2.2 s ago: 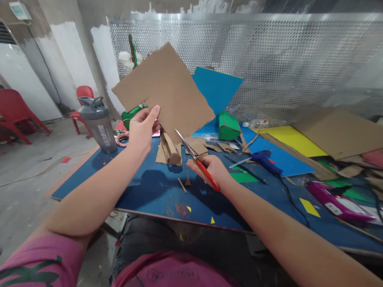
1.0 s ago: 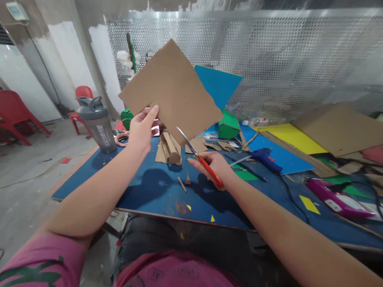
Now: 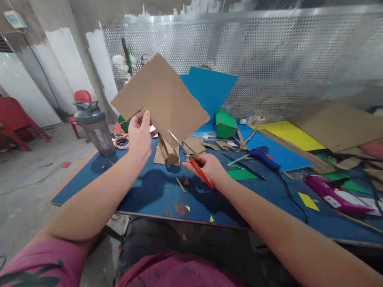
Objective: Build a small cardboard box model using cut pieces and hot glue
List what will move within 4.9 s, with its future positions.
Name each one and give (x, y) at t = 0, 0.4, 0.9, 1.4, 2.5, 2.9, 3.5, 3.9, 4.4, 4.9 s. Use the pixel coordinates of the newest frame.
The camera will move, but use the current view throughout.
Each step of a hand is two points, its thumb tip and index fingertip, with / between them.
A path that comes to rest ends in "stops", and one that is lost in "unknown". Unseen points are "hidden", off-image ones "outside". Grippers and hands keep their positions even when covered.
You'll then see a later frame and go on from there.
notched brown cardboard sheet: (160, 99) (158, 101) (169, 103) (170, 103) (172, 107) (168, 106) (172, 99) (172, 99) (171, 104) (166, 104)
left hand: (150, 106)/(147, 116) (148, 104)/(145, 115) (159, 109)/(153, 120) (162, 109)/(156, 120) (164, 112)/(157, 122) (161, 109)/(155, 119) (165, 108)/(159, 118) (164, 108)/(159, 117) (164, 110)/(158, 119) (148, 103)/(144, 109)

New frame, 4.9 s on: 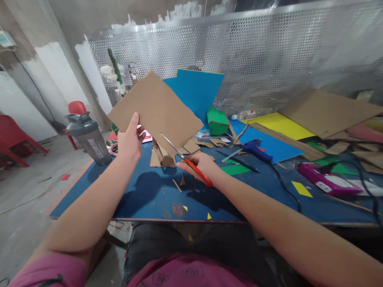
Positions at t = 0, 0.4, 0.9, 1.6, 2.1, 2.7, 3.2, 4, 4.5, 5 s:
notched brown cardboard sheet: (156, 110) (155, 111) (154, 112) (155, 114) (155, 118) (162, 116) (161, 120) (163, 116) (164, 118) (163, 110)
left hand: (137, 110)/(134, 117) (136, 110)/(133, 116) (138, 109)/(134, 116) (138, 111)/(133, 119) (136, 115)/(133, 121) (150, 111)/(146, 116) (147, 115)/(147, 120) (149, 112)/(149, 119) (147, 110)/(149, 117) (149, 106)/(150, 113)

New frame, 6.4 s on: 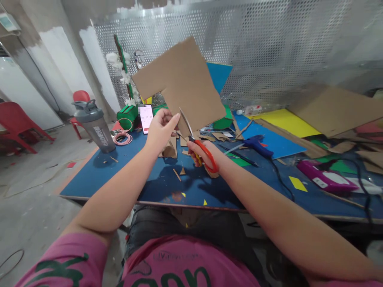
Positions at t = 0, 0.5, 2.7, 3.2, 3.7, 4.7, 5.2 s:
notched brown cardboard sheet: (181, 85) (181, 85) (176, 105) (177, 105) (175, 103) (173, 102) (170, 106)
red-handled scissors: (195, 141) (194, 141) (193, 149) (195, 150) (193, 150) (192, 149) (189, 150)
left hand: (180, 113)/(173, 118) (181, 117)/(179, 120) (154, 103)/(155, 118) (156, 102)/(156, 120) (154, 101)/(154, 115) (153, 100)/(157, 112) (149, 100)/(153, 106)
right hand: (178, 140)/(190, 153) (178, 141)/(190, 151) (177, 156)/(194, 164) (178, 157)/(193, 163) (178, 158)/(191, 161) (179, 158)/(191, 161) (175, 159)/(189, 162)

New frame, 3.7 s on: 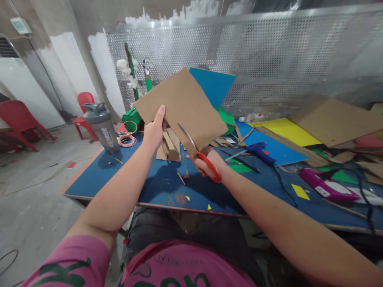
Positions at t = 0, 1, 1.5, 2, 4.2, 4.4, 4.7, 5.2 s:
left hand: (162, 105)/(161, 119) (161, 104)/(164, 115) (158, 104)/(161, 110) (157, 102)/(159, 108) (162, 100)/(166, 109) (162, 100)/(166, 112) (163, 101)/(167, 116) (161, 102)/(160, 106)
right hand: (183, 161)/(197, 165) (184, 161)/(196, 165) (180, 162)/(194, 165) (178, 162)/(190, 163) (177, 160)/(184, 163) unknown

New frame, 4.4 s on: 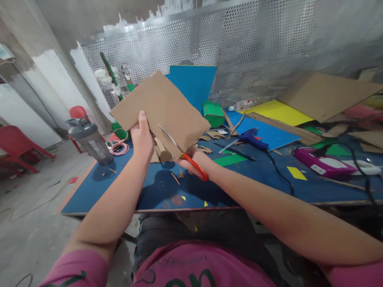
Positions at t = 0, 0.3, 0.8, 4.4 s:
left hand: (140, 106)/(149, 117) (142, 107)/(150, 121) (141, 108)/(142, 112) (131, 107)/(133, 114)

